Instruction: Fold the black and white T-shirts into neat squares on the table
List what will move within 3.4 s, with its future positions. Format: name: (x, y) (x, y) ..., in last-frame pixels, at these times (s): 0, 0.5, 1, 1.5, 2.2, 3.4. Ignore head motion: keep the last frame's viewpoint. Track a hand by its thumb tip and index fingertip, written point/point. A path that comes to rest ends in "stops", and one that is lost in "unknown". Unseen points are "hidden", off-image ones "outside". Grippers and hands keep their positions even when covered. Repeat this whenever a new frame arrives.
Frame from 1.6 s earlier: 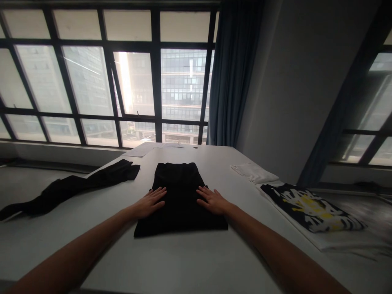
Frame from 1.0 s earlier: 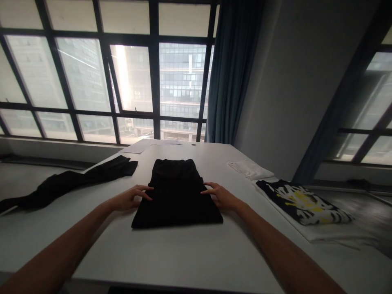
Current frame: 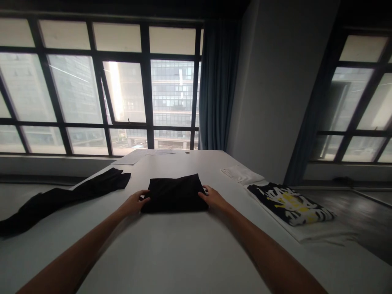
left hand: (150, 196)/(148, 191) (161, 202)/(160, 193) (155, 180)/(153, 179) (153, 176)/(152, 179) (161, 175)/(158, 173) (168, 197)/(166, 191)
right hand: (199, 192)/(201, 185) (188, 208)/(190, 196) (191, 186)/(196, 180) (196, 181)/(199, 178) (189, 176)/(194, 175) (179, 192)/(185, 186)

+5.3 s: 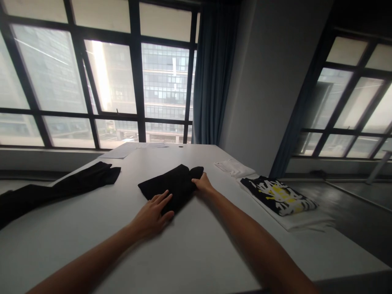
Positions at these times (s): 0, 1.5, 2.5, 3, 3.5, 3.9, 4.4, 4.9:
plain black T-shirt: (173, 185) (235, 165) stops
black Nike T-shirt: (58, 192) hidden (176, 186) (172, 174) (168, 203) (164, 188) (168, 181) (169, 187)

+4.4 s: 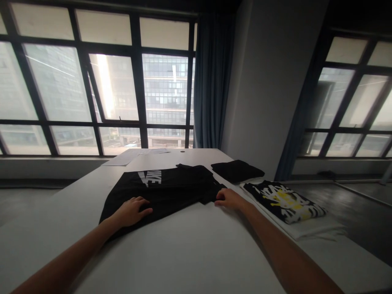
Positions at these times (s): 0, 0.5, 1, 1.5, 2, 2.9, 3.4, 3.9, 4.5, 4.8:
black Nike T-shirt: (168, 191) (170, 195) (171, 211) (168, 212) (164, 216) (165, 212) (170, 198) (168, 196) (169, 206) (171, 201)
left hand: (149, 208)/(148, 204) (137, 220)/(141, 202) (124, 241)/(139, 215) (133, 206)/(136, 195) (123, 220)/(134, 196) (134, 192)/(135, 186) (119, 198)/(118, 199) (92, 228)/(104, 223) (96, 205)/(96, 208) (105, 199)/(104, 197)
right hand: (217, 202)/(217, 200) (223, 183)/(224, 195) (208, 197)/(212, 196) (183, 175)/(186, 176) (184, 183)/(184, 182) (196, 195)/(196, 189) (219, 196)/(213, 195) (231, 213)/(217, 203) (221, 195)/(223, 198) (219, 192)/(219, 189)

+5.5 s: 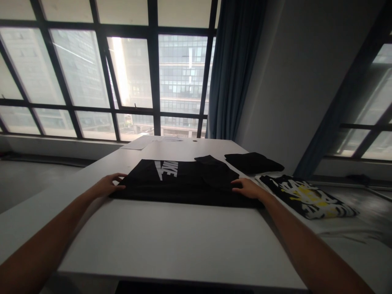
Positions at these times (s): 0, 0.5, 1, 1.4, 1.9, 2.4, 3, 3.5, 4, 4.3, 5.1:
black Nike T-shirt: (183, 184) (183, 182) (184, 195) (181, 211) (180, 195) (183, 195) (184, 196) (175, 190) (161, 182) (173, 186) (199, 188)
left hand: (126, 186)/(126, 177) (134, 180)/(135, 175) (138, 195)/(137, 194) (140, 177)/(140, 174) (142, 162)/(143, 162) (132, 182)/(137, 181) (138, 185)/(137, 183) (140, 188)/(142, 178) (134, 184)/(128, 179) (152, 181)/(150, 185) (175, 201)/(181, 201)
right hand: (233, 188)/(230, 183) (227, 182)/(226, 178) (234, 200)/(231, 192) (219, 171)/(219, 170) (223, 157)/(220, 153) (235, 187)/(227, 181) (234, 191)/(243, 190) (212, 186)/(215, 179) (186, 183)/(189, 178) (196, 170)/(198, 171) (234, 198)/(218, 188)

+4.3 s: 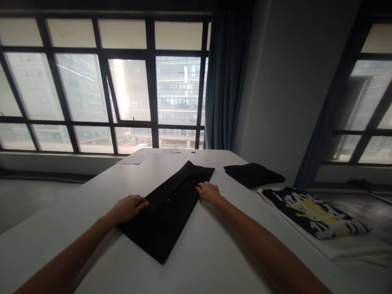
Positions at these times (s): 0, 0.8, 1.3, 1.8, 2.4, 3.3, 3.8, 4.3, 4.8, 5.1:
black Nike T-shirt: (171, 205) (199, 207) (200, 210) (199, 209) (199, 213) (194, 206) (196, 207) (194, 209) (192, 207) (193, 206)
left hand: (149, 202)/(147, 205) (174, 224)/(180, 223) (177, 228)/(180, 227) (172, 233)/(180, 223) (174, 227)/(178, 228) (173, 202)/(171, 195) (176, 226)/(183, 209) (169, 236)/(178, 204) (175, 216)/(178, 198) (173, 212)/(172, 193)
right hand: (195, 186)/(197, 187) (237, 217)/(220, 206) (236, 230)/(225, 226) (237, 230)/(225, 221) (234, 230)/(227, 227) (217, 207)/(216, 199) (218, 211)/(215, 202) (221, 213)/(216, 208) (217, 208)/(211, 200) (217, 205)/(214, 196)

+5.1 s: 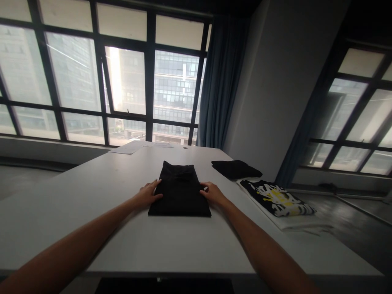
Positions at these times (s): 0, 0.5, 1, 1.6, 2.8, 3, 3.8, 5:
black Nike T-shirt: (179, 190) (179, 192) (180, 192) (182, 199) (182, 200) (182, 203) (186, 210) (235, 166)
left hand: (161, 195)/(161, 179) (160, 197)/(165, 191) (158, 202)/(161, 202) (164, 193)/(161, 179) (180, 219)/(190, 207) (175, 206)/(182, 209) (169, 210)/(175, 191) (160, 196)/(161, 189)
right hand: (201, 190)/(199, 183) (204, 197)/(196, 191) (205, 198)/(198, 200) (200, 192)/(201, 185) (195, 192)/(197, 186) (198, 191)/(202, 192) (199, 194)/(202, 193) (241, 156)/(249, 149)

